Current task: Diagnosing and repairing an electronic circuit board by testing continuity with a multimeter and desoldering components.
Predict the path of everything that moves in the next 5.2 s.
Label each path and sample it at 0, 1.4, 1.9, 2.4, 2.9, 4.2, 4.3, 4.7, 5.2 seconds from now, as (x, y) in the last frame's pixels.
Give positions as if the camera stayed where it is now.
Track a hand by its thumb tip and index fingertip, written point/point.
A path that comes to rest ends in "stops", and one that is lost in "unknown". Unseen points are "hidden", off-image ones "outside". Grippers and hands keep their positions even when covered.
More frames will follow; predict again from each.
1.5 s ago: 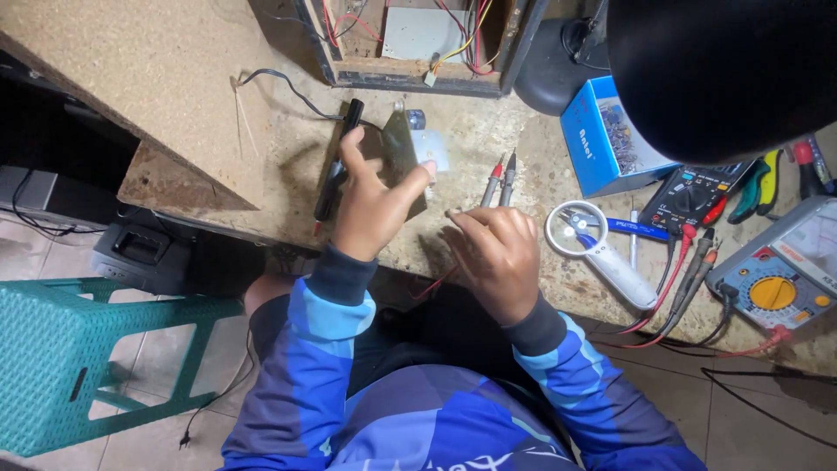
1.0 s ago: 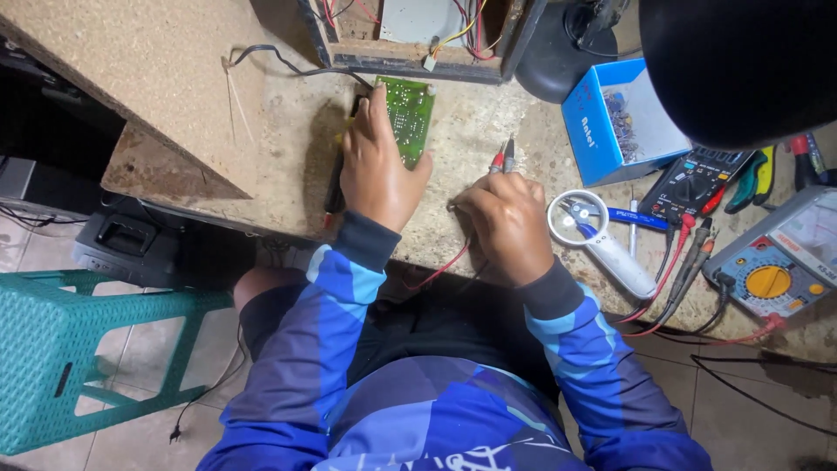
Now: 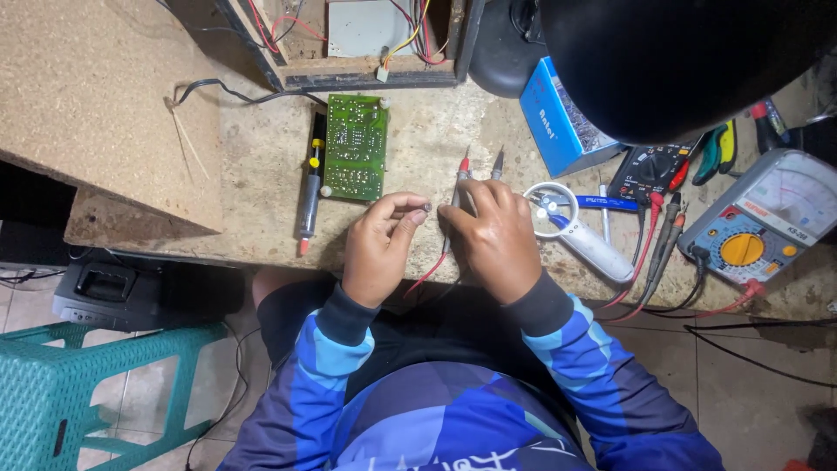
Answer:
white magnifying glass: (577, 233) (568, 232) (466, 257) (462, 261) (460, 264) (546, 226) stops
left hand: (420, 209)/(425, 199) (414, 205)/(418, 188) (417, 212)/(420, 196) (426, 222)/(418, 206) (431, 230)/(412, 211) (427, 224)/(423, 206) stops
right hand: (450, 221)/(444, 213) (560, 248)/(585, 226) (464, 270)/(477, 236) (457, 272)/(473, 240) (454, 273)/(469, 243) (650, 167)/(657, 167) (654, 164)/(653, 170) (656, 165)/(654, 171) (621, 171)/(676, 154)

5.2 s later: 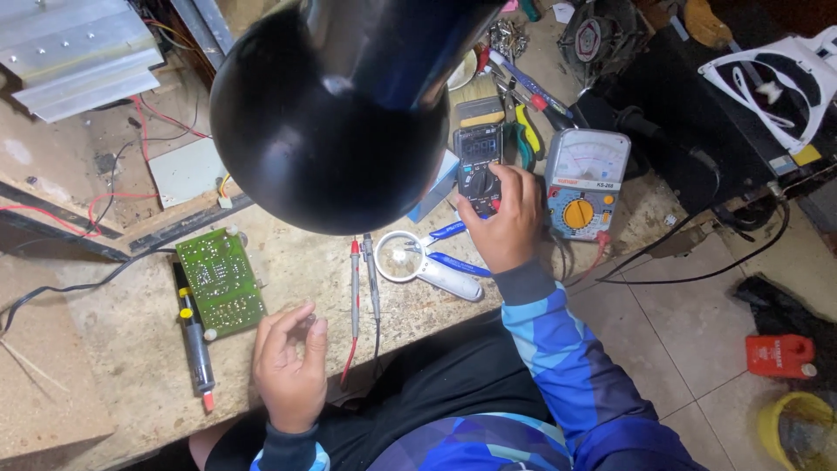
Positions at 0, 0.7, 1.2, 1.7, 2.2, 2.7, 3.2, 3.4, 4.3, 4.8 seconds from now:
red multimeter probe: (354, 288) (354, 288) (354, 288) (357, 278) (362, 267) (362, 290) (362, 290) (362, 290) (362, 290) (355, 265)
black multimeter probe: (373, 277) (373, 277) (373, 277) (368, 264) (354, 257) (357, 274) (357, 274) (357, 274) (357, 274) (358, 258)
right hand: (463, 196)/(492, 168) (462, 197)/(493, 166) (467, 197)/(488, 171) (344, 297)/(362, 291) (345, 290)/(354, 274) (415, 263)/(417, 247) (472, 199)/(496, 173) (475, 199)/(498, 170) (375, 298)/(388, 281) (361, 286)/(356, 246)

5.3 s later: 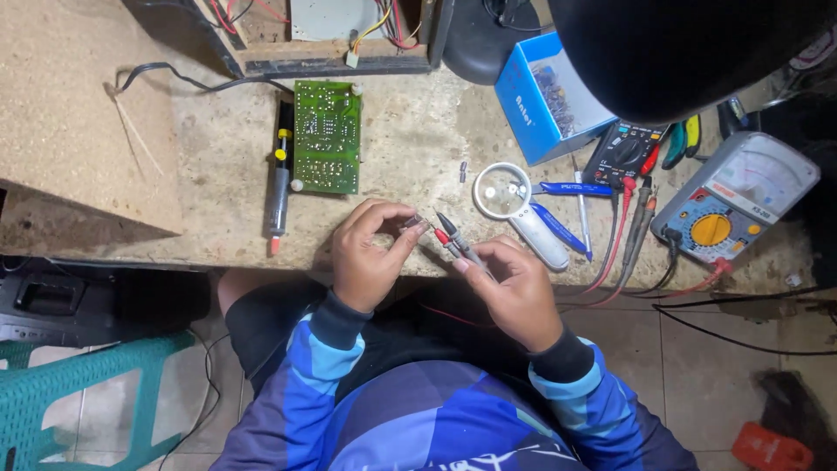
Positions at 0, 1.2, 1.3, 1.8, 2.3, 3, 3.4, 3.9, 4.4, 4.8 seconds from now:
small black capacitor: (413, 221) (420, 212) (420, 211) (417, 204) (421, 205) (416, 212) (414, 212) (415, 211) (416, 212) (423, 212)
red multimeter probe: (463, 258) (472, 254) (466, 258) (417, 271) (390, 239) (374, 237) stops
black multimeter probe: (468, 251) (488, 246) (483, 252) (496, 231) (522, 222) (494, 211) (494, 211) (495, 210) (494, 211) (484, 212)
left hand: (422, 222)/(413, 212) (410, 213)/(425, 195) (421, 231)/(433, 211) (402, 231)/(401, 209) (423, 217)/(416, 210) (410, 221)/(404, 220) (411, 223)/(403, 222) (412, 223)/(404, 222) stops
right hand: (460, 263)/(464, 255) (475, 266)/(477, 253) (470, 274)/(472, 258) (492, 247)/(495, 225) (493, 215)/(485, 200) (461, 209)/(461, 212) stops

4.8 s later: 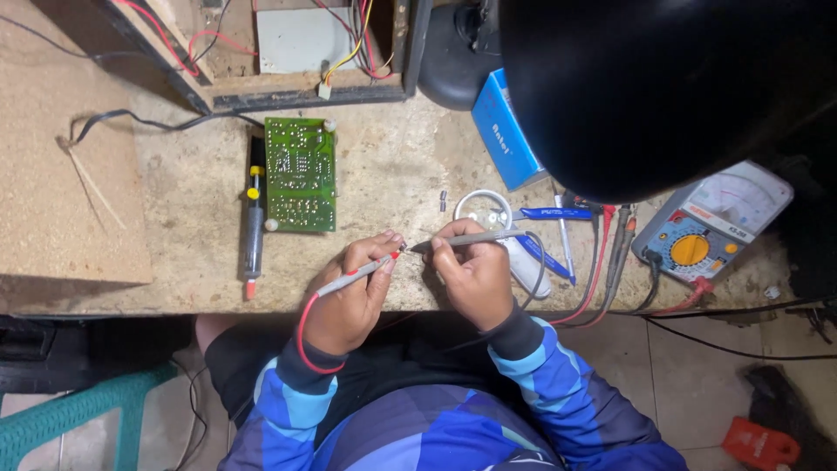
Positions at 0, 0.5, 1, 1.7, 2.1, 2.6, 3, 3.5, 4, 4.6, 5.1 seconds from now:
black multimeter probe: (464, 239) (465, 239) (464, 237) (462, 237) (462, 237) (462, 237) (534, 286) (617, 219) (631, 229) (630, 227) (560, 277)
right hand: (441, 239)/(438, 244) (439, 241)/(436, 247) (438, 241)/(436, 244) (436, 241)/(435, 245) (437, 240)/(436, 244) (438, 241)/(436, 244) (508, 250)/(499, 238) (622, 196)/(627, 174) (622, 201)/(628, 184) (622, 198)/(632, 179) (539, 249)/(542, 214)

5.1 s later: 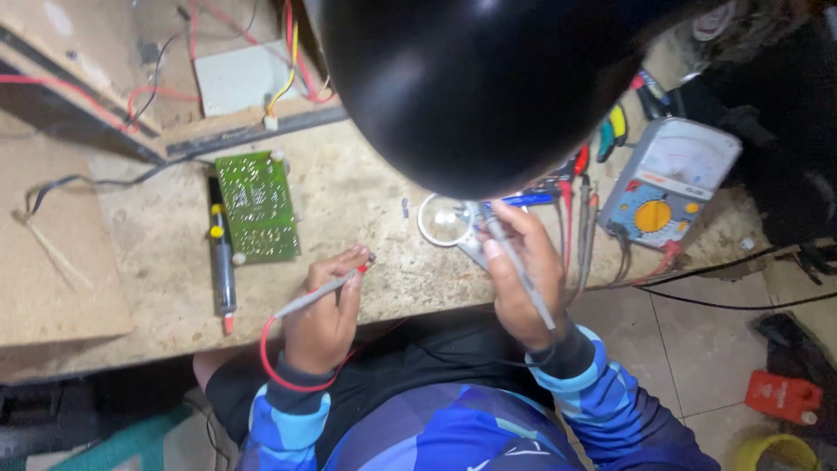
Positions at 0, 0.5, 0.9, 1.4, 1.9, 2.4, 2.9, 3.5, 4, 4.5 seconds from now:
black multimeter probe: (519, 268) (440, 248) (435, 245) stops
right hand: (494, 244)/(493, 210) (406, 252)/(402, 245) (401, 250)/(395, 246) (398, 250)/(392, 248) (398, 251)/(392, 249) (400, 253)/(397, 257) stops

